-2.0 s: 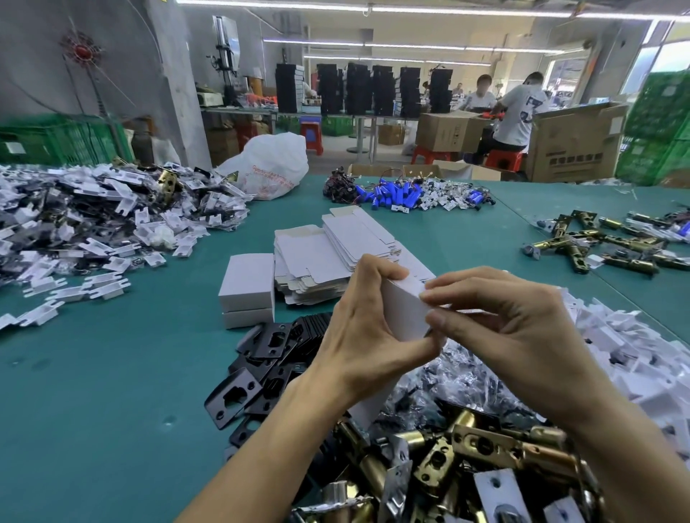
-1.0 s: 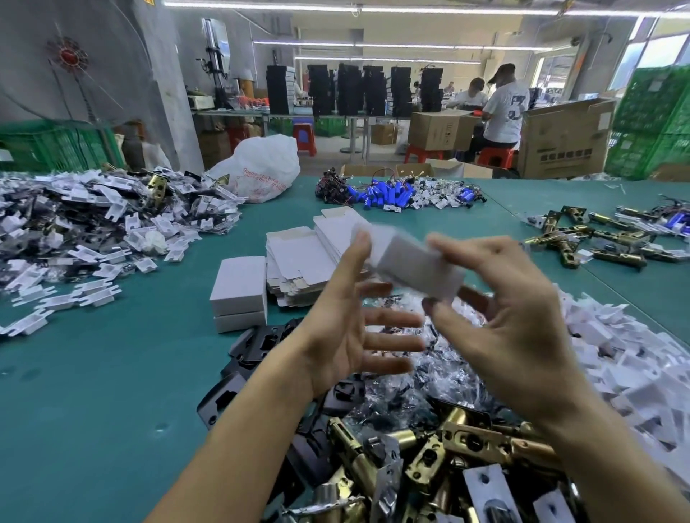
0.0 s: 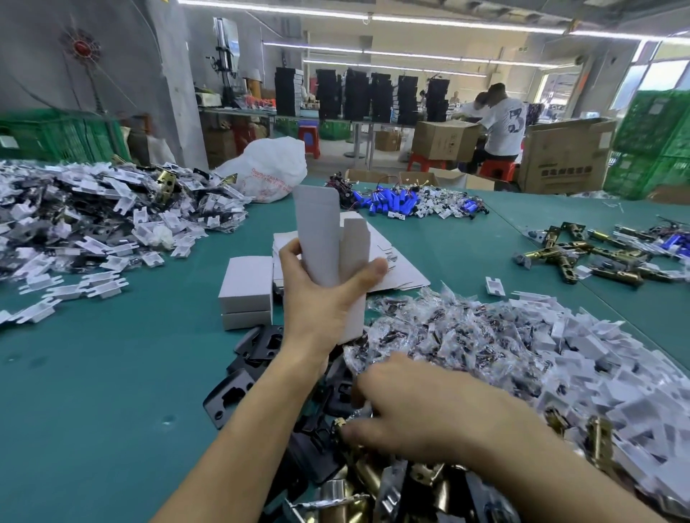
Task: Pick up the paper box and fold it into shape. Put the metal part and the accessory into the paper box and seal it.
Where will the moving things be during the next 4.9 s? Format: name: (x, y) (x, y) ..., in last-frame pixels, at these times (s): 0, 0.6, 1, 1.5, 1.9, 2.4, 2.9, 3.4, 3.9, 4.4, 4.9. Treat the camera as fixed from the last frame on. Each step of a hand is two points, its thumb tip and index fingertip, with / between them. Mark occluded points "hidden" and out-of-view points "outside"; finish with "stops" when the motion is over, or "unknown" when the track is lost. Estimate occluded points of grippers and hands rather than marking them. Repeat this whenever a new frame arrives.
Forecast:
white paper box: (334, 275) (308, 247) (330, 257) (388, 292) (381, 286) (384, 287) (366, 290) (387, 288) (369, 286) (392, 299) (383, 307)
brass door latch: (361, 458) (376, 451) (441, 311) (448, 231) (423, 235) (417, 253) (411, 271) (406, 287) hidden hidden hidden
white plastic insert: hidden hidden hidden hidden hidden hidden hidden hidden (586, 270) (418, 237) (396, 260)
left hand: (387, 264)/(322, 237) (352, 240)/(295, 220) (377, 264)/(319, 233) (425, 331)/(393, 256) (426, 316)/(378, 251) (427, 315)/(386, 254) (413, 306)/(365, 243) (430, 328)/(389, 252) (403, 316)/(383, 267) (435, 327)/(391, 258) (418, 317)/(399, 271)
right hand: (338, 425)/(367, 412) (341, 422)/(369, 403) (434, 291)/(455, 262) (465, 200)/(503, 192) (427, 201)/(456, 204) (397, 251)/(393, 255) (512, 272)/(515, 303) (538, 345)/(540, 330) (565, 303)/(572, 294) (427, 225)/(414, 188) (395, 238)/(378, 233)

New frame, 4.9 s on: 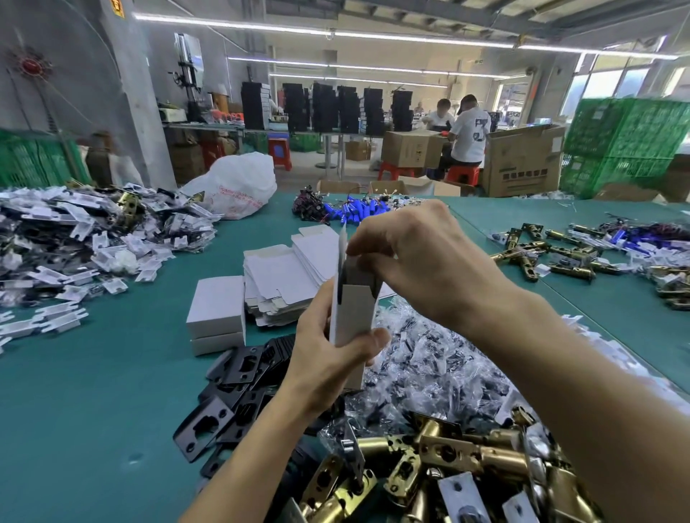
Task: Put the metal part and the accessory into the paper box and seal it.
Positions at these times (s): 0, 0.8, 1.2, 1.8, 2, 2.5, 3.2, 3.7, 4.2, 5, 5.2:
white paper box: (353, 321) (277, 287) (236, 263) (268, 264) (319, 320) (347, 338) (336, 354) (334, 348) (306, 294) (361, 319) (358, 321)
black strike plate: hidden hidden hidden (342, 284) (409, 260) (374, 292) (338, 312) hidden hidden hidden hidden
small clear bag of screws: hidden hidden hidden hidden hidden hidden hidden hidden (437, 352) (363, 263) hidden
left hand: (385, 329)/(367, 285) (311, 281)/(289, 256) (264, 261)/(258, 251) (302, 278)/(292, 250) (341, 340)/(347, 314) (358, 386)/(391, 303) (340, 395)/(367, 339) (340, 386)/(367, 330) (312, 300)/(329, 276) (374, 333)/(373, 322) (376, 329)/(378, 318)
right hand: (358, 255)/(341, 250) (358, 314)/(355, 322) (239, 362)/(253, 332) (342, 268)/(340, 273) (407, 239)/(390, 243) (387, 280)/(373, 271) (339, 296)/(333, 307) (361, 283)/(327, 295) (422, 376)/(422, 345) (354, 241)/(347, 237) (341, 261)/(335, 262)

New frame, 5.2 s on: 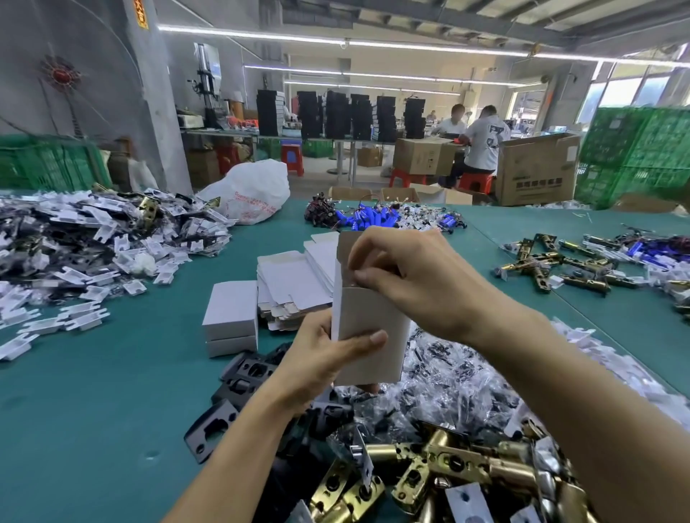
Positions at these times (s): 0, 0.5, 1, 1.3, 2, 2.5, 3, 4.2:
white paper box: (370, 329) (362, 304) (375, 320) (387, 352) (403, 371) (401, 373) (399, 374) (397, 377)
left hand: (387, 337)/(389, 326) (372, 309)/(377, 296) (405, 356)/(393, 333) (410, 386)/(404, 352) (398, 348)/(394, 326) (397, 348)/(363, 348) (401, 351)/(380, 321) (377, 338)/(369, 333)
right hand: (354, 271)/(349, 271) (394, 272)/(391, 240) (399, 302)/(393, 266) (415, 338)/(408, 318) (418, 321)/(421, 300) (413, 322)/(399, 323) (411, 322)/(391, 323) (415, 337)/(399, 327)

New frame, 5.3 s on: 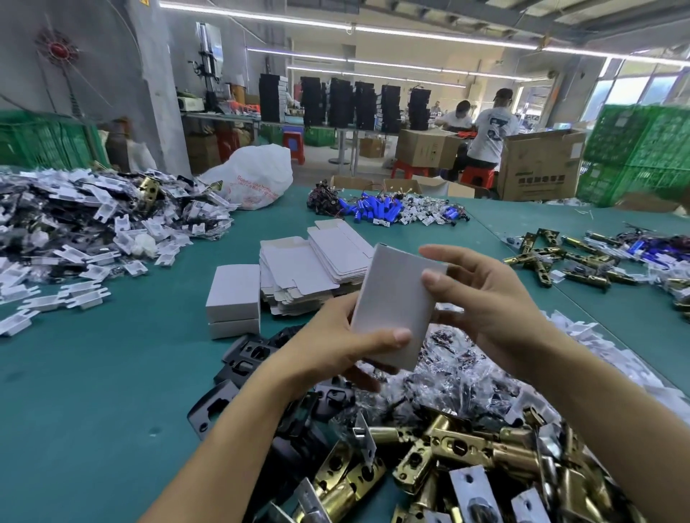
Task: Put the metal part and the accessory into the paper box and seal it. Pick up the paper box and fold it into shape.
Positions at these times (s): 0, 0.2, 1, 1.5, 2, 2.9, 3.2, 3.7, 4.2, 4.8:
white paper box: (397, 305) (396, 302) (386, 304) (391, 298) (392, 318) (385, 311) (373, 307) (359, 309) (241, 257) (236, 276)
left hand: (410, 335)/(402, 312) (409, 323)/(403, 318) (383, 282)/(370, 278) (381, 272)/(382, 289) (380, 288)/(382, 305) (380, 275)/(390, 313) (356, 258)/(389, 311) (358, 287)/(358, 285) (229, 245)/(209, 230) (245, 260)/(230, 249)
right hand: (426, 281)/(417, 256) (423, 262)/(408, 280) (414, 303)/(396, 315) (420, 281)/(413, 293) (401, 295)/(391, 306) (381, 339)/(369, 294) (369, 328)/(369, 289) (383, 337)/(353, 288) (425, 367)/(402, 322) (428, 362)/(405, 336)

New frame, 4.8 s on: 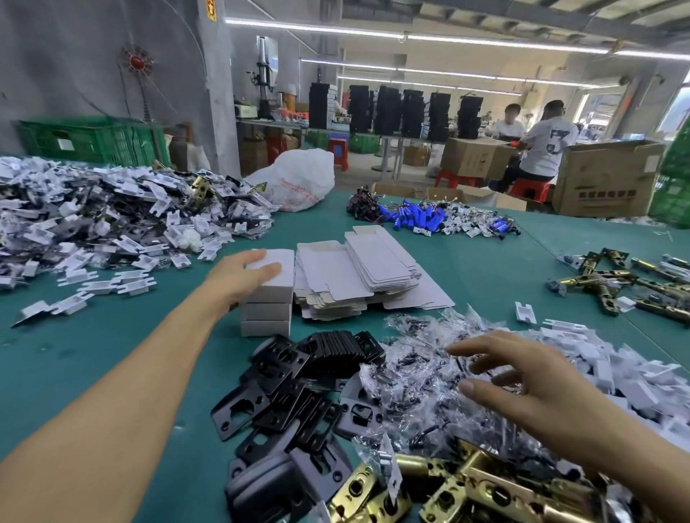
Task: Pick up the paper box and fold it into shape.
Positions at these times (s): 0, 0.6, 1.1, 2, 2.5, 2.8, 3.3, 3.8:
white paper box: (330, 270) (330, 270) (330, 270) (333, 266) (466, 334) (407, 312) (437, 316) (444, 312)
left hand: (280, 261)/(267, 248) (277, 258)/(268, 258) (353, 271)/(357, 267) (332, 299)/(345, 295) (507, 369)/(463, 332) (466, 311)/(409, 277) (471, 370)/(440, 286) (498, 374)/(418, 238)
right hand: (468, 389)/(443, 356) (470, 393)/(446, 355) (479, 393)/(454, 357) (491, 391)/(470, 365) (478, 342)/(468, 341) (425, 369)/(407, 337) (449, 372)/(465, 273) (455, 333)/(470, 285)

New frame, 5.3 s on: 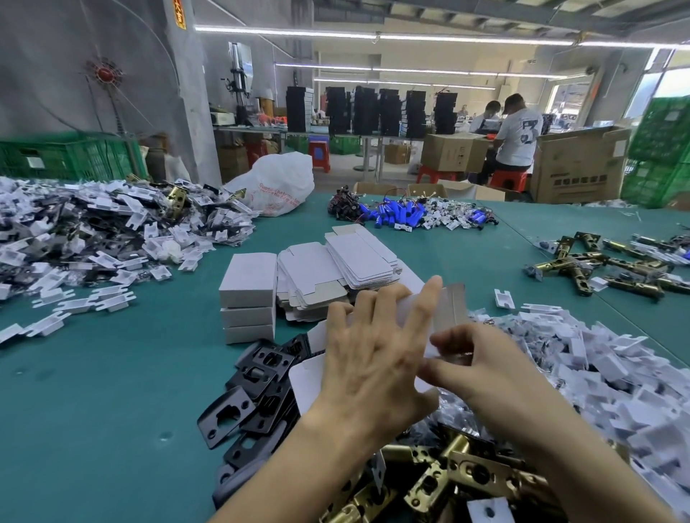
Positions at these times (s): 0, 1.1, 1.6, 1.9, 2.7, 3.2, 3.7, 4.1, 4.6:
white paper box: (388, 340) (408, 346) (427, 341) (427, 346) (434, 344) (397, 318) (410, 328) (424, 332) (416, 346)
left hand: (426, 395)/(420, 280) (461, 386)/(437, 273) (478, 404)/(440, 262) (466, 390)/(441, 268) (471, 381)/(449, 269) (448, 315)/(391, 275) (459, 354)/(409, 287) (453, 371)/(417, 280) (447, 375)/(415, 283)
right hand: (410, 363)/(429, 340) (442, 346)/(449, 326) (442, 330)/(455, 316) (452, 320)/(461, 309) (450, 325)/(466, 305) (431, 329)/(441, 273) (418, 321)/(424, 340) (484, 289)/(456, 292) (415, 322)/(414, 308)

